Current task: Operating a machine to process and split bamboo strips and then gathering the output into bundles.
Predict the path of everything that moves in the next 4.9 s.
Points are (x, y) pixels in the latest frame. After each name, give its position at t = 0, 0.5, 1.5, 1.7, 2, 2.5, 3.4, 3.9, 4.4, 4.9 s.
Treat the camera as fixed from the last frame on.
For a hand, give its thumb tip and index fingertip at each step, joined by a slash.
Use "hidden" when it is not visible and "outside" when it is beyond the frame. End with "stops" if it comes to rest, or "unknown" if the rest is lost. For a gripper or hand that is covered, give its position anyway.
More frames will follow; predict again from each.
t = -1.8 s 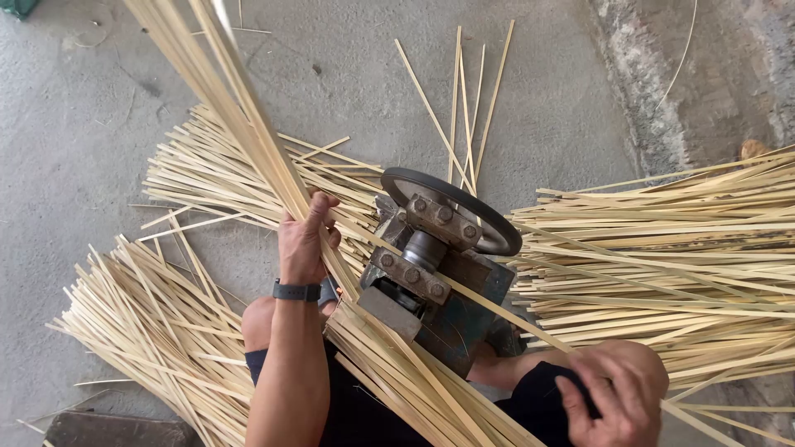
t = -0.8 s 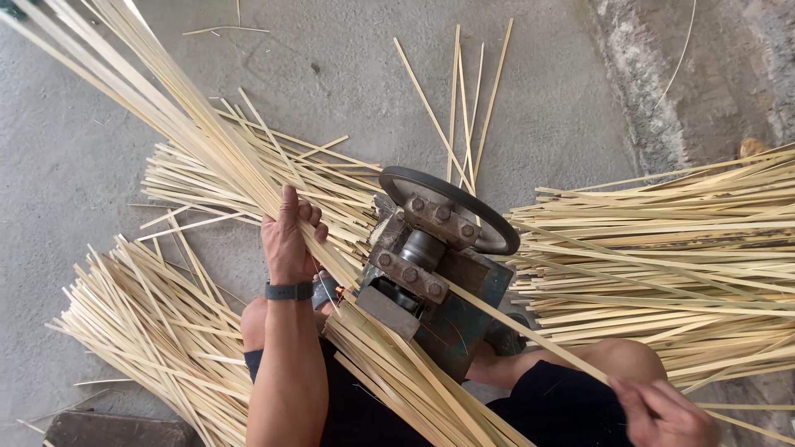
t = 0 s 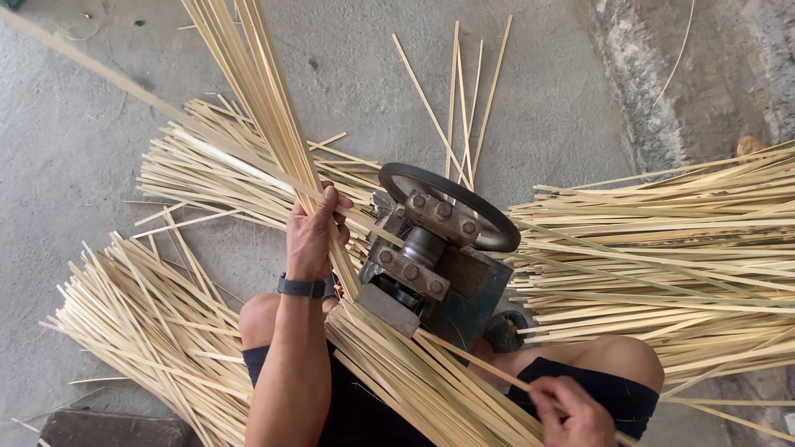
bundle of split bamboo strips: (276, 124) (211, 137) (246, 128) (214, 139) (229, 133) (256, 122) (266, 127) (212, 134) (254, 127) (256, 127)
left hand: (328, 190)/(333, 187) (287, 189)/(293, 195) (298, 189)/(308, 188) (284, 188)/(290, 191) (320, 195)/(305, 184) (318, 190)/(319, 179) (330, 196)/(322, 181) (273, 186)/(281, 179) (330, 200)/(319, 188) (317, 195)/(312, 184)
right hand: (535, 392)/(536, 385) (580, 363)/(590, 348) (629, 386)/(635, 373) (572, 367)/(579, 348) (518, 385)/(522, 369) (598, 396)/(605, 399) (519, 412)/(522, 406) (645, 389)/(648, 386) (514, 399)/(521, 379) (600, 404)/(604, 405)

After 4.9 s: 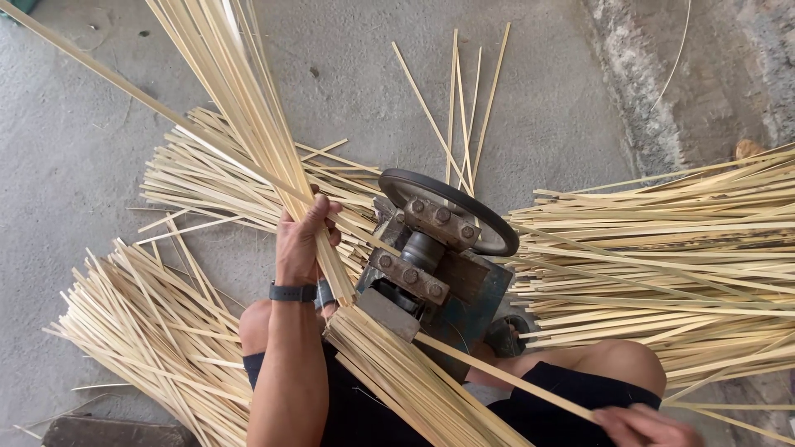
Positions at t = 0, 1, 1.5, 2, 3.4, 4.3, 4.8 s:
bundle of split bamboo strips: (261, 130) (278, 126) (248, 127) (218, 143) (225, 138) (256, 130) (210, 139)
left hand: (320, 198)/(315, 187) (334, 198)/(329, 194) (308, 191)/(308, 181) (300, 199)/(286, 181) (286, 193)/(293, 185) (323, 198)/(319, 185) (282, 191)/(286, 185)
right hand: (600, 410)/(605, 410) (512, 428)/(513, 400) (512, 429)/(514, 412) (626, 413)/(629, 405) (646, 392)/(650, 391) (541, 407)/(545, 399) (543, 404)/(552, 407)

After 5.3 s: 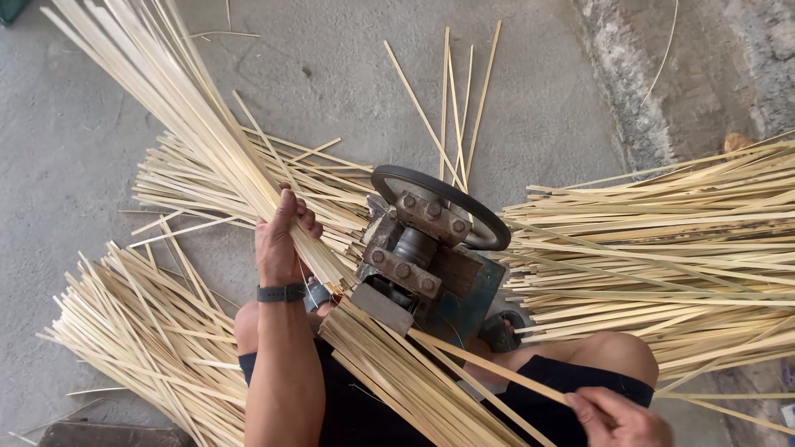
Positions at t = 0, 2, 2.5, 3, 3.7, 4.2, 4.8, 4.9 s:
bundle of split bamboo strips: (217, 147) (46, 350) (133, 370) hidden hidden hidden hidden hidden
bundle of split bamboo strips: hidden hidden hidden hidden (201, 155) (196, 170) (166, 173) (178, 143)
bundle of unsplit bamboo strips: (420, 391) (420, 391) (420, 391) (420, 391) (420, 391) (454, 395) (472, 395) (472, 394)
left hand: (286, 195)/(287, 187) (147, 362)/(137, 368) (198, 360)/(140, 387) (299, 231)/(287, 210) (320, 205)/(331, 194) (329, 205)/(336, 193) (299, 200)/(312, 188) (284, 200)/(302, 187)

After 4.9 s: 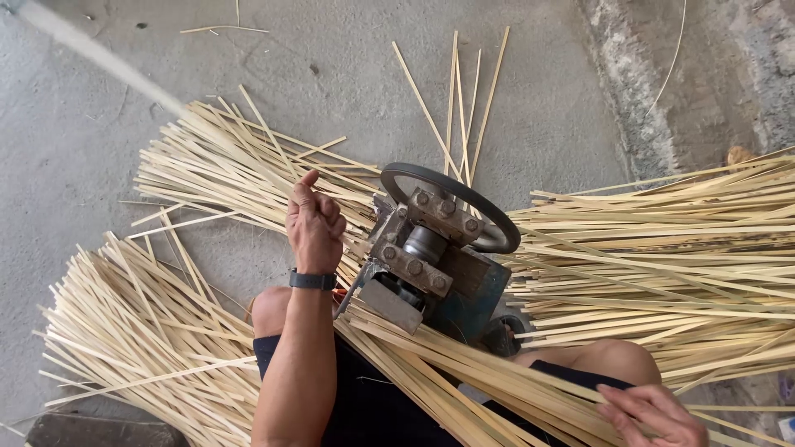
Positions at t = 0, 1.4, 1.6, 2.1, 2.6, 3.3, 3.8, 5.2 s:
bundle of split bamboo strips: (199, 124) (259, 130) (254, 140) (240, 136) (276, 137) (231, 145) (278, 143) (267, 145)
bundle of unsplit bamboo strips: (478, 385) (462, 393) stops
left hand: (300, 187)/(318, 175) (324, 187)/(344, 187) (313, 187)/(337, 186) (286, 188)/(308, 178) (321, 187)/(341, 192) (282, 191)/(310, 187) (323, 190)/(341, 192) (326, 193)/(339, 197)
right hand: (610, 405)/(605, 384) (539, 404)/(542, 393) (592, 403)/(592, 384) (587, 371)/(599, 355) (527, 385)/(532, 378) (614, 377)/(613, 362) (528, 384)/(530, 372) (527, 405)/(534, 392)

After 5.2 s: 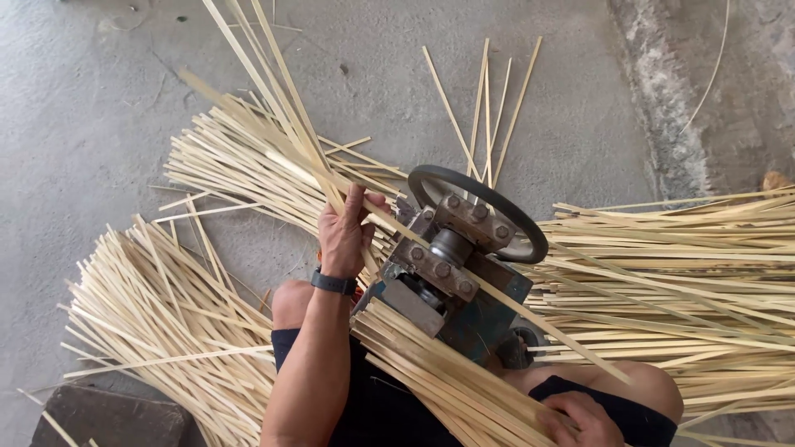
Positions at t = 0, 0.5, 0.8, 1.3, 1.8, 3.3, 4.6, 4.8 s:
bundle of split bamboo strips: (298, 137) (266, 135) (254, 133) (306, 135) (273, 134) (283, 128) (293, 127) (242, 133)
left hand: (353, 187)/(365, 192) (316, 178)/(335, 180) (309, 183)/(325, 181) (353, 188)/(361, 188) (324, 183)/(336, 185) (331, 181)/(344, 182) (330, 180)/(346, 180) (298, 179)/(318, 179)
right hand: (538, 413)/(546, 401) (650, 408)/(659, 400) (574, 376)/(575, 361) (553, 405)/(555, 403) (616, 426)/(618, 415) (633, 420)/(643, 406) (665, 408)/(669, 410) (632, 387)/(641, 384)

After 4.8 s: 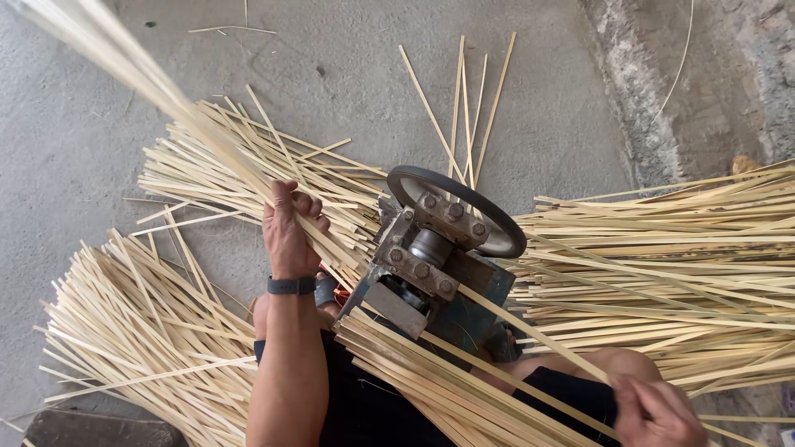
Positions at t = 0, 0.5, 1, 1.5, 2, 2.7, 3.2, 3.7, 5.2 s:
bundle of split bamboo strips: (217, 143) (281, 136) (270, 139) (273, 140) (292, 144) (234, 141) (265, 135) (286, 132) (297, 134)
left hand: (277, 187)/(298, 186) (328, 188)/(337, 187) (308, 185)/(325, 184) (319, 188)/(325, 188) (332, 188)/(341, 190) (295, 184)/(311, 182) (315, 186)/(323, 178) (346, 196)/(340, 184) (332, 185)/(344, 195)
right hand: (618, 377)/(626, 374) (515, 384)/(519, 373) (633, 400)/(641, 388) (520, 387)/(528, 369) (542, 394)/(545, 388) (551, 392)/(555, 386) (622, 412)/(626, 395) (558, 375)/(569, 356) (532, 403)/(536, 395)

